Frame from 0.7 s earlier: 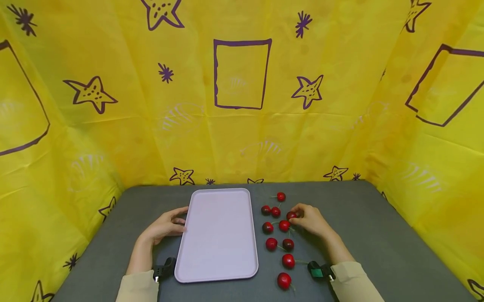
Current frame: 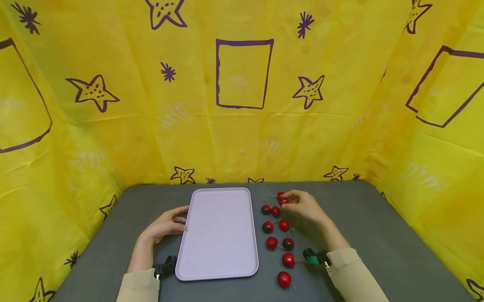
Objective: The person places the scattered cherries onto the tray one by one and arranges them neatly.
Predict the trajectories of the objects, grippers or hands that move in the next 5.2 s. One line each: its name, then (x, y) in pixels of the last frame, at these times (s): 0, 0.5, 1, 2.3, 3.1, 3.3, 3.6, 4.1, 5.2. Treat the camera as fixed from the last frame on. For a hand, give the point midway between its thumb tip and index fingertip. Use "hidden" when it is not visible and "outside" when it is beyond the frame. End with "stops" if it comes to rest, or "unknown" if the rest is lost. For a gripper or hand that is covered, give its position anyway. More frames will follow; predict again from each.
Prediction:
red cherry: (284, 201) (267, 197) (242, 195) (207, 200) stops
right hand: (280, 204) (262, 199) (237, 197) (203, 202) (201, 205) (201, 205) (201, 203) (206, 201) (248, 179)

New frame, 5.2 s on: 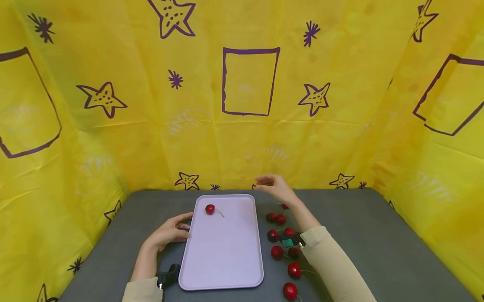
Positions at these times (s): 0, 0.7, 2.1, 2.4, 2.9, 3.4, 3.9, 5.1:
red cherry: (290, 232) (290, 232) (290, 232) (290, 232) (289, 233) (290, 233) (291, 228) (269, 198)
right hand: (253, 185) (284, 202) (298, 241) (298, 242) (297, 241) (298, 236) (300, 230) (278, 203)

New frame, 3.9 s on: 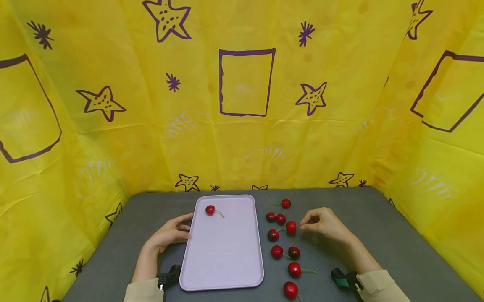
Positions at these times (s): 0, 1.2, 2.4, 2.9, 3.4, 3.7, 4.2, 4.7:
red cherry: (291, 227) (268, 198) (227, 194) (217, 197) (208, 205) (206, 212) (206, 218) (206, 225)
right hand: (299, 230) (276, 203) (232, 198) (223, 202) (214, 209) (212, 214) (211, 219) (212, 222)

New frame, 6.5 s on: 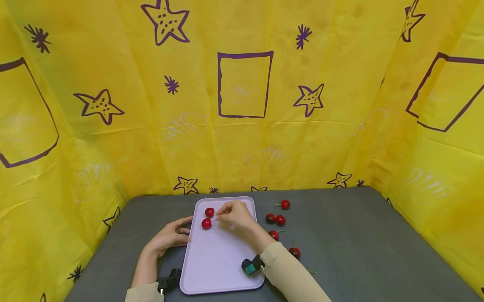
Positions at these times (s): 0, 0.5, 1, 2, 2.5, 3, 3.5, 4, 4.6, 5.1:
right hand: (213, 219) (216, 209) (231, 194) (263, 193) (278, 204) (288, 221) (289, 229) (292, 238) (293, 244) (292, 244)

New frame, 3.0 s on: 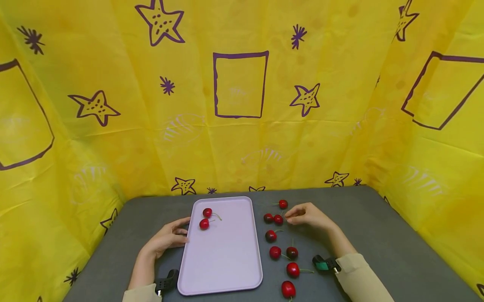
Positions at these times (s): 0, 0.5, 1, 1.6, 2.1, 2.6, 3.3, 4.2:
dark red cherry: (292, 253) (292, 253) (292, 253) (292, 253) (290, 252) (287, 249) (286, 244) (278, 225)
right hand: (286, 221) (287, 229) (290, 238) (291, 243) (290, 244) (290, 241) (291, 234) (285, 219)

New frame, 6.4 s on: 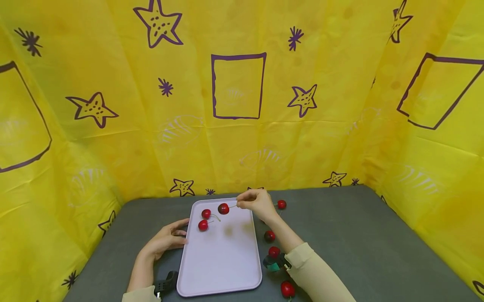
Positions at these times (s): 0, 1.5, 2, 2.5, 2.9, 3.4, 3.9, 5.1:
dark red cherry: (223, 209) (203, 229) (203, 232) (202, 234) (201, 234) (202, 235) (206, 233) (206, 233)
right hand: (234, 204) (212, 224) (212, 226) (211, 229) (211, 230) (210, 228) (213, 222) (244, 196)

